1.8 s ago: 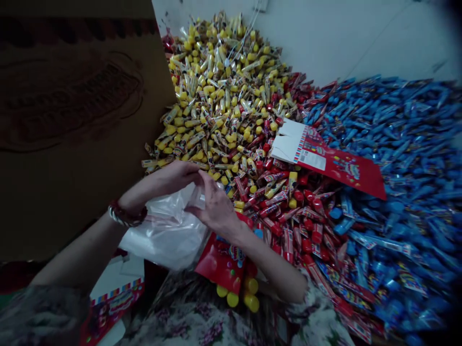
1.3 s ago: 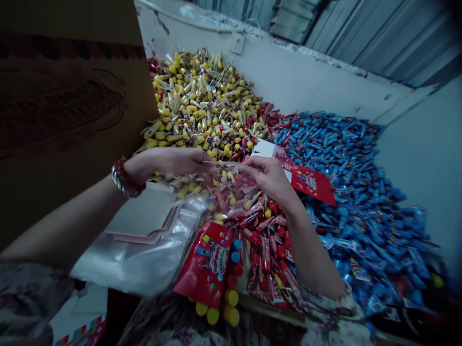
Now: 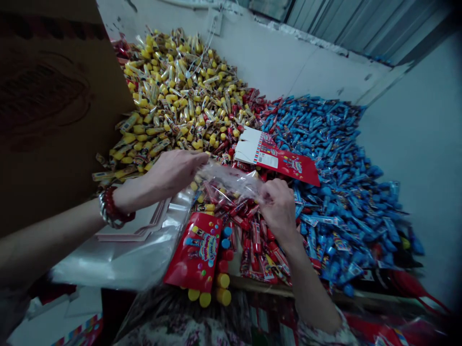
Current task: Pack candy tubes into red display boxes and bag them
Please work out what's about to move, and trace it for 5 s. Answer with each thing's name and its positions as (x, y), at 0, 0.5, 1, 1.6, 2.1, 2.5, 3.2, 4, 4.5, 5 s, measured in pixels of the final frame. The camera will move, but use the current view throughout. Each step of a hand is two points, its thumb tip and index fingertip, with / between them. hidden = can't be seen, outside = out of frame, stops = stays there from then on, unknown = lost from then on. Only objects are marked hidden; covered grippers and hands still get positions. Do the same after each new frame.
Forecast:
clear plastic bag: (230, 186) (222, 189) (225, 197) (222, 211) (217, 214) (216, 219) (211, 220) (206, 246) (205, 249) (204, 259)
red display box filled with candy tubes: (200, 255) (200, 255) (200, 255) (201, 278) (197, 275) (195, 271) (197, 267) (199, 264) (197, 267) (200, 271)
left hand: (193, 166)/(201, 169) (191, 203)/(188, 208) (198, 221)/(196, 220) (195, 230)/(193, 230) (189, 241)/(191, 235) (185, 247)/(188, 242) (184, 225)/(184, 228) (153, 305)/(165, 296) (164, 289)/(175, 263) (147, 325)/(171, 292)
right hand: (264, 192)/(261, 199) (236, 223)/(233, 225) (234, 231)/(231, 233) (231, 248)/(233, 253) unknown

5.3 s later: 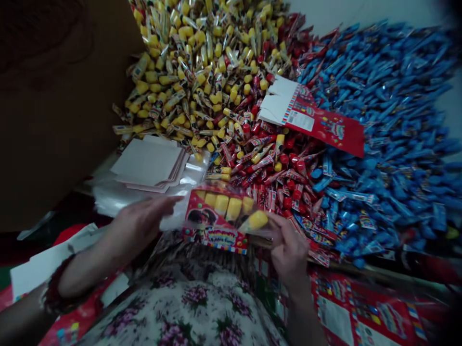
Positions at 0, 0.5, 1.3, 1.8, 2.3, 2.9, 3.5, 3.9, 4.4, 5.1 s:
clear plastic bag: (220, 213) (231, 195) (225, 196) (228, 203) (226, 204) (210, 218) (220, 219) (220, 214) (229, 209) (230, 210)
red display box filled with candy tubes: (220, 219) (229, 202) stops
right hand: (274, 228)/(261, 214) (274, 176)/(277, 189) (213, 139)/(216, 144) (199, 165)/(200, 163) (253, 163)/(246, 148) (203, 180)/(200, 179) unknown

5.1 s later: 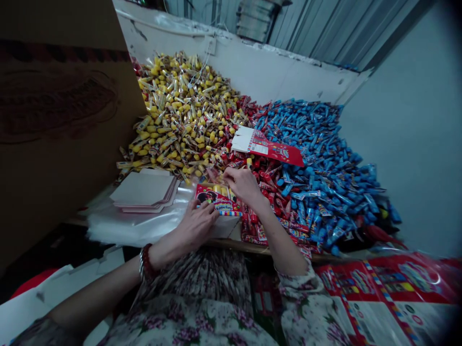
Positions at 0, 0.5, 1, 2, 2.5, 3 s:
left hand: (211, 223)/(214, 222) (215, 203)/(215, 209) (214, 207)/(213, 205) (208, 204)/(205, 207) (174, 192)/(192, 183) (181, 217)/(190, 217)
right hand: (225, 176)/(223, 178) (225, 193)/(217, 191) (225, 194)/(218, 192) (215, 221)/(210, 209) (209, 227)/(209, 210) (212, 227)/(209, 210)

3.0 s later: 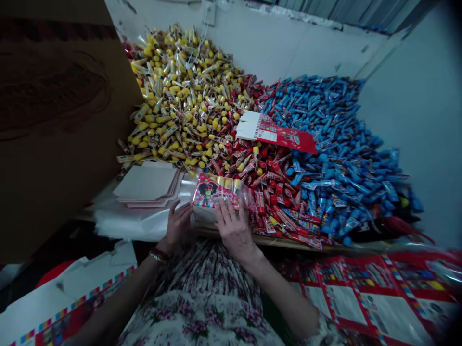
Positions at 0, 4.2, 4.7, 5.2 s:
clear plastic bag: (215, 199) outside outside hidden
red display box filled with candy tubes: (217, 200) outside outside hidden
left hand: (185, 213)/(195, 212) (215, 221)/(222, 207) unknown
right hand: (218, 223)/(215, 205) outside unknown

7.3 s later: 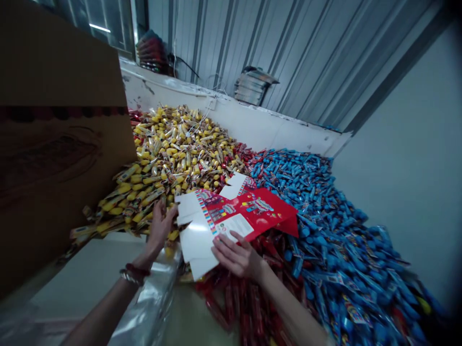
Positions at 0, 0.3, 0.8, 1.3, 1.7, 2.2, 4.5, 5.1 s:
empty red and white folding box: (231, 223) (222, 258) (219, 305) outside outside outside outside outside
left hand: (176, 207)/(172, 203) (151, 239)/(157, 226) (184, 283)/(182, 260) outside unknown
right hand: (226, 253)/(216, 247) (243, 299)/(230, 282) (279, 291)/(287, 260) outside outside/(230, 287) outside outside outside

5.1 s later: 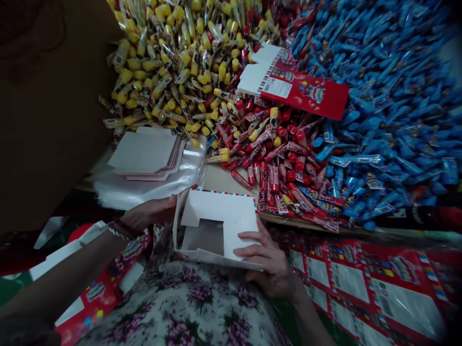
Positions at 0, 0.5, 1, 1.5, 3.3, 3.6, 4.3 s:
empty red and white folding box: (217, 227) (208, 239) (217, 218) (217, 217) (217, 162) (230, 181) (234, 164)
right hand: (242, 278)/(240, 270) (229, 275)/(224, 273) (229, 228)/(219, 213) (214, 238)/(208, 220) (292, 190)/(259, 177) (258, 197)/(257, 180) (253, 176)/(254, 167)

